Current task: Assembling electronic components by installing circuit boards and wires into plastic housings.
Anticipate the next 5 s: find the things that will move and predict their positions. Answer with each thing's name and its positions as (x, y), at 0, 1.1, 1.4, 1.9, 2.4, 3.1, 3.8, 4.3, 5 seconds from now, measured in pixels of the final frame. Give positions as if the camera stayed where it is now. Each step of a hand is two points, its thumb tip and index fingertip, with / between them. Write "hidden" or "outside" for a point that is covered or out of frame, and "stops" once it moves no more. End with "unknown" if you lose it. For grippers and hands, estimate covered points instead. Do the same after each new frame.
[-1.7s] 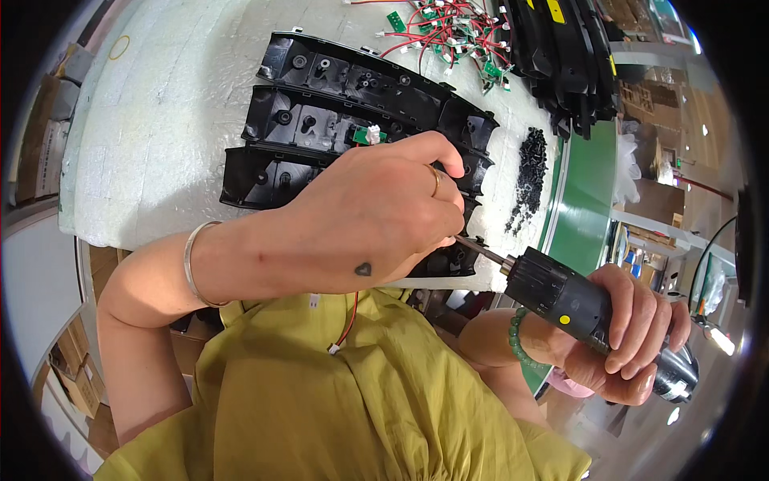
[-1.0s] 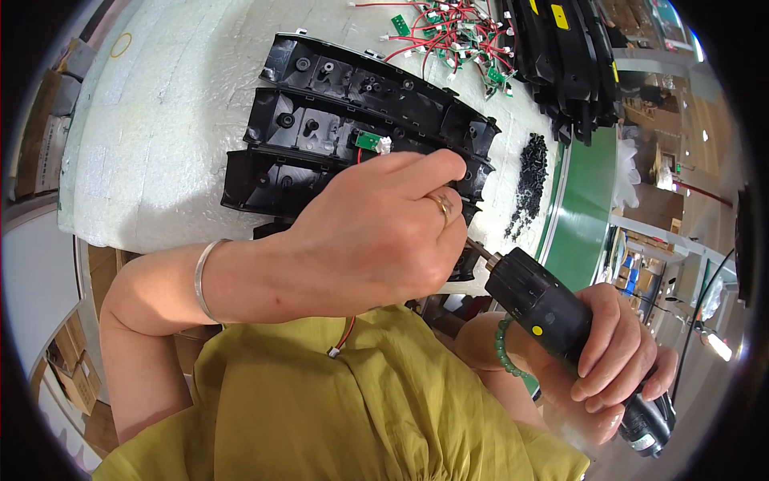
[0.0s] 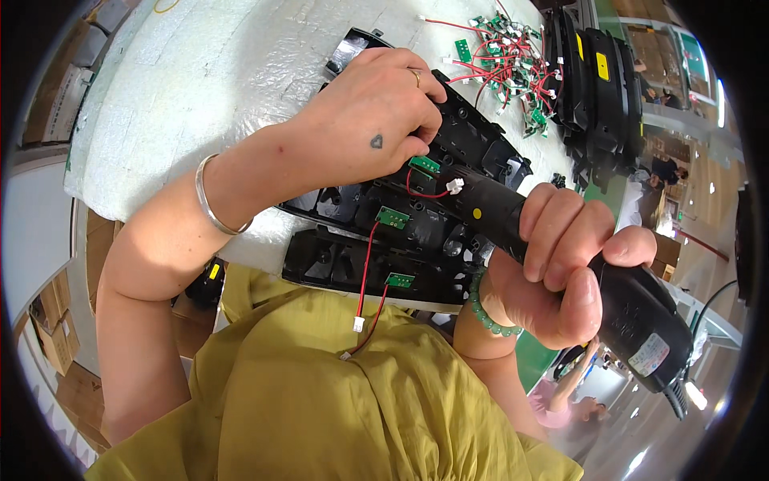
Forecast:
black electric screwdriver: (565, 259) (607, 296) (602, 280) (610, 337) (606, 347) (612, 334) (609, 330) (615, 322) (647, 253)
green circuit board with red wire: hidden hidden hidden hidden hidden hidden (513, 4) (507, 36) (439, 121)
left hand: (416, 140)/(415, 136) (395, 146)/(446, 86) (423, 144)/(460, 90) (536, 251)/(551, 239) (536, 257)/(540, 249) (537, 200)/(547, 188) (493, 13)/(500, 12) (489, 22)/(490, 13) (425, 123)/(432, 109)
right hand: (583, 286)/(620, 254) (616, 280)/(627, 275) (611, 264)/(619, 261) (632, 367)/(649, 353) (630, 390)/(650, 374) (634, 373)/(652, 356) (624, 341)/(637, 327) (629, 342)/(647, 323) (650, 243)/(668, 211)

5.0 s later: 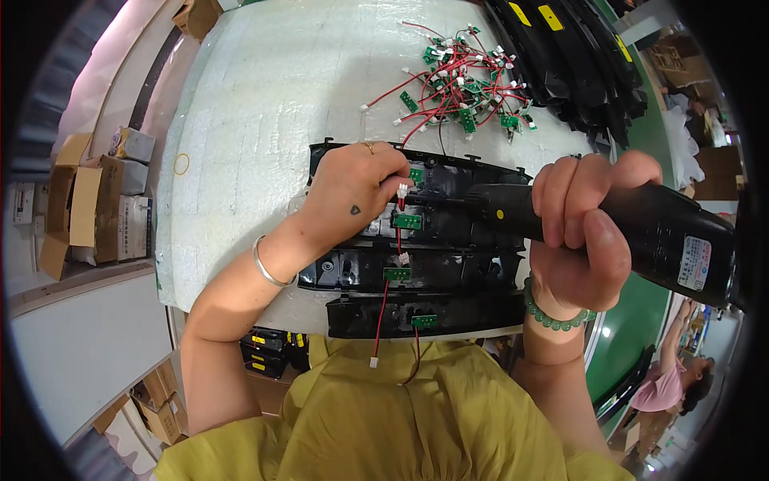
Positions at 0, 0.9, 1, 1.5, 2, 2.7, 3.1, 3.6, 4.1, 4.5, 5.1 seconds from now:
black electric screwdriver: (607, 226) (535, 179) (526, 181) (584, 175) (657, 268) (664, 314) (662, 333) (661, 335) stops
left hand: (405, 183)/(402, 170) (410, 180)/(403, 173) (408, 179)/(402, 175) (399, 178)/(394, 168) (394, 178)/(394, 168) (553, 253)/(566, 227) (561, 256)/(563, 248) (551, 255)/(557, 247) (557, 245)/(558, 248) (554, 260)/(555, 249) (548, 252)/(554, 244)
right hand: (598, 216)/(625, 155) (506, 165)/(544, 119) (495, 169)/(522, 128) (541, 180)/(585, 145) (656, 245)/(668, 238) (686, 334)/(707, 311) (688, 370)/(709, 349) (687, 374)/(710, 350) (687, 381)/(710, 355) (687, 379)/(710, 352) (685, 386)/(709, 360)

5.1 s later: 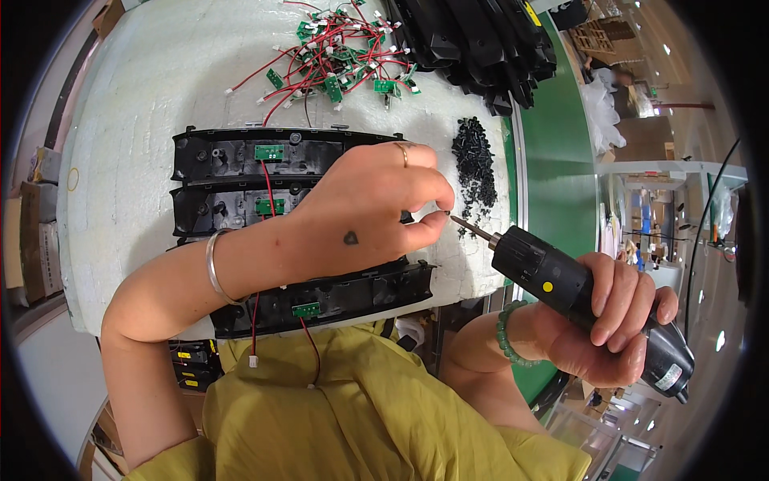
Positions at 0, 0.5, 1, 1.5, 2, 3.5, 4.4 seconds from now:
black electric screwdriver: (589, 301) (577, 308) (526, 250) (320, 102) (290, 99) (370, 104) (297, 112)
left hand: (434, 218)/(439, 208) (421, 220)/(429, 213) (325, 131)/(324, 112) (248, 152)/(239, 144) (267, 161)/(260, 151) (255, 155)/(256, 107) (249, 162)/(260, 112)
right hand: (639, 351)/(665, 317) (628, 368)/(659, 333) (594, 311)/(643, 256) (340, 80)/outside (304, 82)/(295, 3) (532, 117)/outside (304, 127)/(325, 29)

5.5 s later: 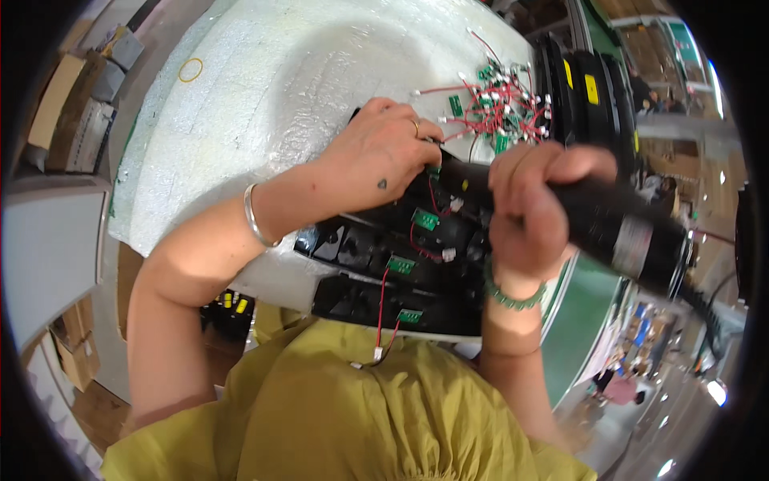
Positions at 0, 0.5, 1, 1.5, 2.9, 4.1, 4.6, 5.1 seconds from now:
black electric screwdriver: (571, 214) (589, 329) (588, 333) (581, 340) (580, 325) (577, 318) (581, 329) (579, 338)
long black plastic housing: (442, 171) (442, 171) (442, 171) (442, 171) (453, 195) (183, 102) (190, 112) (190, 112)
long black plastic housing: (399, 259) (399, 259) (399, 259) (399, 259) (399, 259) (399, 259) (416, 315) (451, 168)
long black plastic housing: (406, 308) (411, 309) (517, 279) (464, 169) (466, 177) (171, 92) (179, 101) (179, 101)
left hand: (414, 168)/(431, 163) (340, 324)/(388, 276) (451, 292)/(429, 240) (416, 110)/(412, 117) (427, 182)/(475, 156) (172, 122)/(157, 54) (372, 344)/(415, 302) (425, 185)/(431, 161)
right hand: (541, 197)/(583, 171) (614, 321)/(618, 306) (609, 330)/(612, 316) (597, 334)/(600, 324) (596, 319)/(598, 308) (596, 313)/(600, 302) (601, 325)/(607, 314) (597, 335)/(603, 323)

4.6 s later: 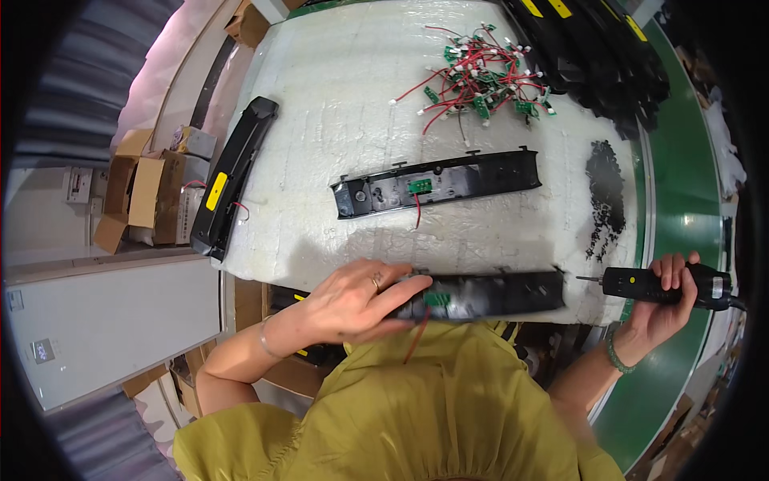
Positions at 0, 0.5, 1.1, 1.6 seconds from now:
long black plastic housing: (436, 184) (436, 184) (461, 196) (424, 195)
long black plastic housing: (457, 296) (445, 150) (446, 179) (413, 181)
left hand: (404, 322)/(426, 274) (383, 170)/(404, 151) (443, 199)/(464, 155) (399, 215)/(392, 158)
right hand: (685, 273)/(690, 256) (683, 289)/(689, 271) (681, 270)/(685, 255) (681, 281)/(685, 264)

